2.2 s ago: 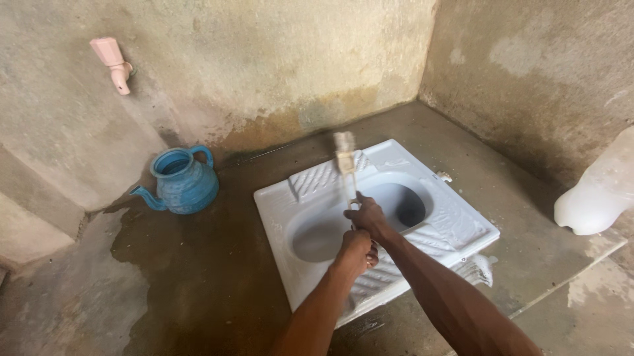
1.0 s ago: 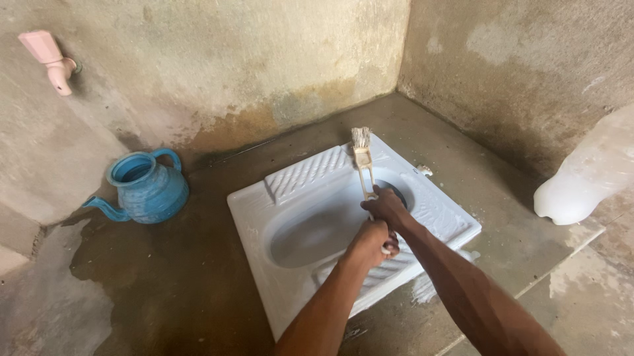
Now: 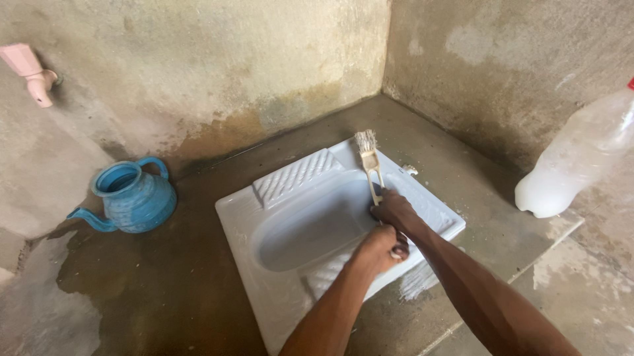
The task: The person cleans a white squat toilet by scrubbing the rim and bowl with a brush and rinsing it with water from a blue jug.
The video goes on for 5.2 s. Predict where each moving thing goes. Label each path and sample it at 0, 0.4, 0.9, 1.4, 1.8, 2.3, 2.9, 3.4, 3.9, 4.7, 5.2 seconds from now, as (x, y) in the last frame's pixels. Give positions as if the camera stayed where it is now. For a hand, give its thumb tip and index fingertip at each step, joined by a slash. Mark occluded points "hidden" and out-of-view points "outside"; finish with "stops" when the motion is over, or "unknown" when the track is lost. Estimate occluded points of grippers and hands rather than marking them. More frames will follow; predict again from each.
cream toilet brush: (372, 173) (360, 165) (363, 162) (351, 165) (321, 190) (319, 179) (297, 211) (316, 200) (296, 210) (313, 223) (304, 222)
left hand: (399, 229)/(401, 231) (388, 217)/(389, 218) (389, 219)/(387, 218) (378, 218)/(378, 218) (345, 258)/(345, 261) (321, 239)/(323, 242) (274, 274)/(272, 284) (296, 251)/(295, 265) (267, 267)/(261, 278) (295, 278)/(288, 283) (275, 291)/(272, 292)
right hand: (375, 209)/(383, 198) (361, 201)/(368, 190) (361, 195)/(371, 179) (351, 192)/(363, 176) (318, 228)/(335, 207) (308, 211)/(322, 202) (269, 238)/(287, 230) (293, 222)/(306, 216) (265, 237)/(289, 230) (289, 240)/(287, 247) (281, 242)/(293, 237)

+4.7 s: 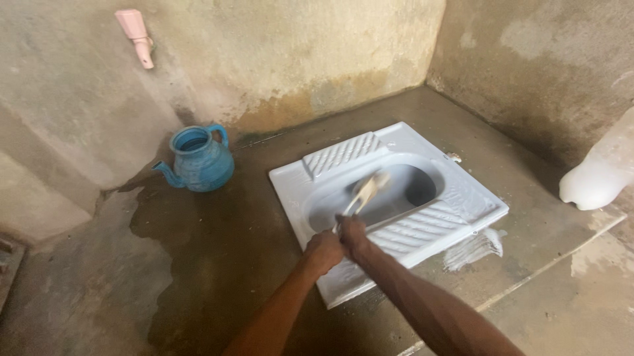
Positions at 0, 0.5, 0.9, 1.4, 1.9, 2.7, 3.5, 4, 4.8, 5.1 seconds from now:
cream toilet brush: (361, 198) (360, 192) (356, 191) (365, 192) (385, 180) (335, 200) (350, 192) (333, 202) (332, 198) (361, 183)
left hand: (342, 246)/(334, 250) (332, 249)/(328, 251) (331, 241)/(324, 241) (343, 239)/(338, 242) (358, 223)/(354, 219) (304, 254)/(298, 254) (321, 249)/(314, 244) (297, 271)/(293, 269) (304, 259)/(294, 260) (338, 229)/(326, 233)
right hand: (337, 212)/(333, 220) (337, 209)/(344, 207) (336, 206)/(339, 206) (347, 207)/(343, 210) (373, 192)/(359, 192) (306, 215)/(315, 215) (325, 210)/(345, 209) (300, 225)/(297, 238) (302, 224)/(302, 230) (334, 201)/(330, 213)

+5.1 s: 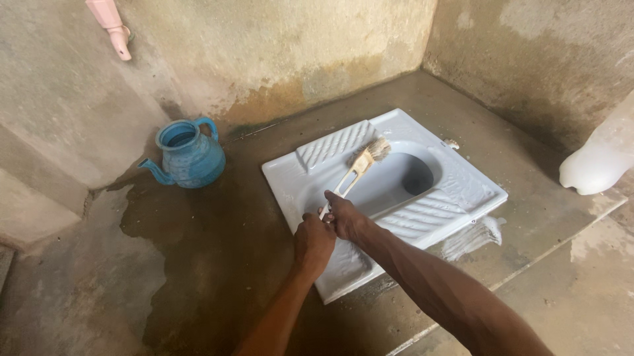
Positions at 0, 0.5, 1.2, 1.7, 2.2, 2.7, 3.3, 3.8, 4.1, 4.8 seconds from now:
cream toilet brush: (355, 173) (307, 192) (354, 167) (377, 158) (424, 164) (428, 151) (435, 160) (393, 142) (403, 140) (431, 162)
left hand: (331, 222)/(319, 226) (278, 257)/(265, 260) (329, 224)/(314, 228) (361, 206)/(360, 222) (446, 224)/(452, 234) (451, 209)/(455, 210) (470, 231)/(478, 235) (427, 192)/(429, 195) (427, 194)/(428, 195) (447, 232)/(451, 235)
right hand: (327, 192)/(324, 204) (275, 221)/(272, 227) (328, 191)/(323, 200) (352, 181)/(349, 189) (415, 199)/(419, 208) (422, 184)/(428, 193) (437, 207)/(448, 219) (398, 181)/(407, 188) (400, 180)/(404, 184) (424, 207)/(424, 214)

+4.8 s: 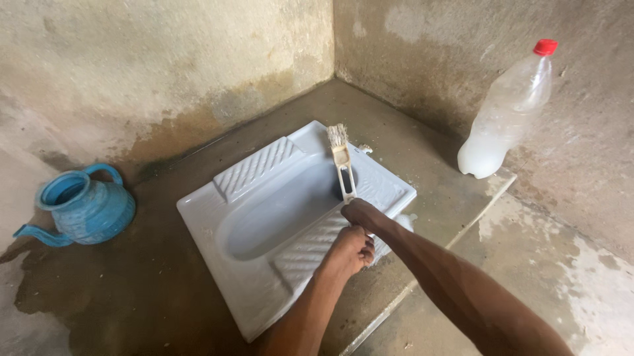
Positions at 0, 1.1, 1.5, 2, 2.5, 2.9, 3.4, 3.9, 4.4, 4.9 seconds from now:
cream toilet brush: (344, 168) (322, 155) (311, 154) (308, 146) (306, 145) (306, 150) (307, 156) (311, 158) (319, 148) (307, 150)
left hand: (365, 234)/(368, 236) (341, 212)/(341, 213) (340, 205)/(340, 204) (346, 195)/(346, 192) (348, 195)/(347, 192) (345, 201)/(346, 201) (346, 207)/(346, 205) (349, 213)/(350, 211) (341, 201)/(341, 202) (336, 203)/(337, 202)
right hand: (347, 211)/(349, 217) (323, 192)/(329, 185) (318, 189)/(325, 172) (318, 182)/(323, 166) (320, 185)/(324, 168) (321, 188)/(325, 170) (321, 193)/(326, 173) (322, 196)/(325, 179) (322, 183)/(329, 173) (314, 186)/(320, 173)

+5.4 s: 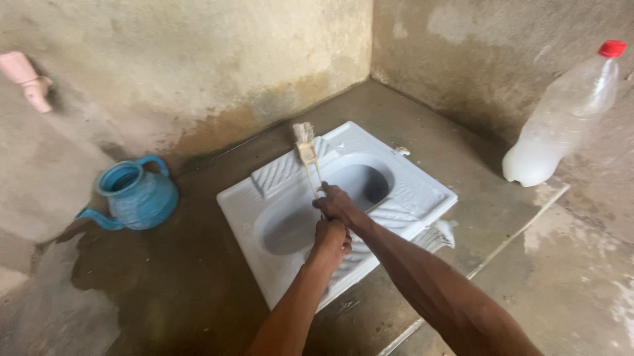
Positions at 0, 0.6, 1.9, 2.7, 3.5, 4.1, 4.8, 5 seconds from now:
cream toilet brush: (310, 165) (326, 154) (285, 178) (284, 173) (308, 167) (304, 172) (278, 187) (276, 189)
left hand: (340, 225)/(342, 226) (351, 212)/(350, 214) (315, 241)/(320, 246) (317, 234)/(319, 235) (330, 227)/(332, 230) (327, 233)/(325, 235) (318, 246)/(318, 251) (321, 244)/(322, 249)
right hand: (313, 201)/(317, 187) (328, 193)/(340, 172) (291, 223)/(299, 199) (291, 214)/(301, 188) (309, 205)/(319, 186) (305, 212)/(316, 193) (291, 232)/(295, 206) (292, 233)/(296, 201)

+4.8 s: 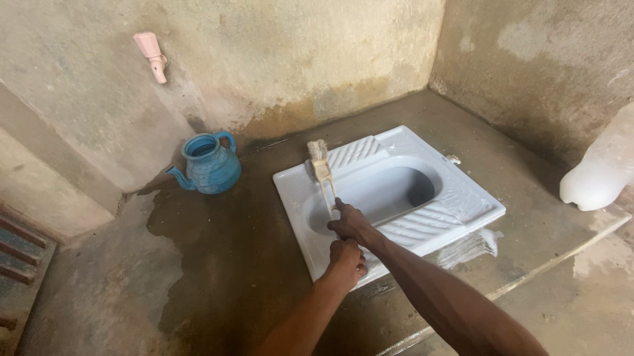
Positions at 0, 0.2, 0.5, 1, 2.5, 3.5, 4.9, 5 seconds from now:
cream toilet brush: (325, 182) (323, 184) (332, 175) (343, 170) (358, 168) (369, 160) (379, 165) (373, 171)
left hand: (355, 242)/(354, 247) (358, 241)/(359, 245) (364, 236)/(365, 237) (376, 231)/(373, 234) (365, 225)/(364, 224) (385, 220)/(386, 221) (393, 224)/(393, 225) (387, 233)/(386, 233)
right hand: (331, 225)/(337, 203) (332, 226)/(338, 198) (339, 217)/(348, 191) (347, 211)/(357, 186) (349, 199)/(366, 184) (365, 195)/(379, 176) (372, 201)/(385, 186) (367, 208)/(378, 195)

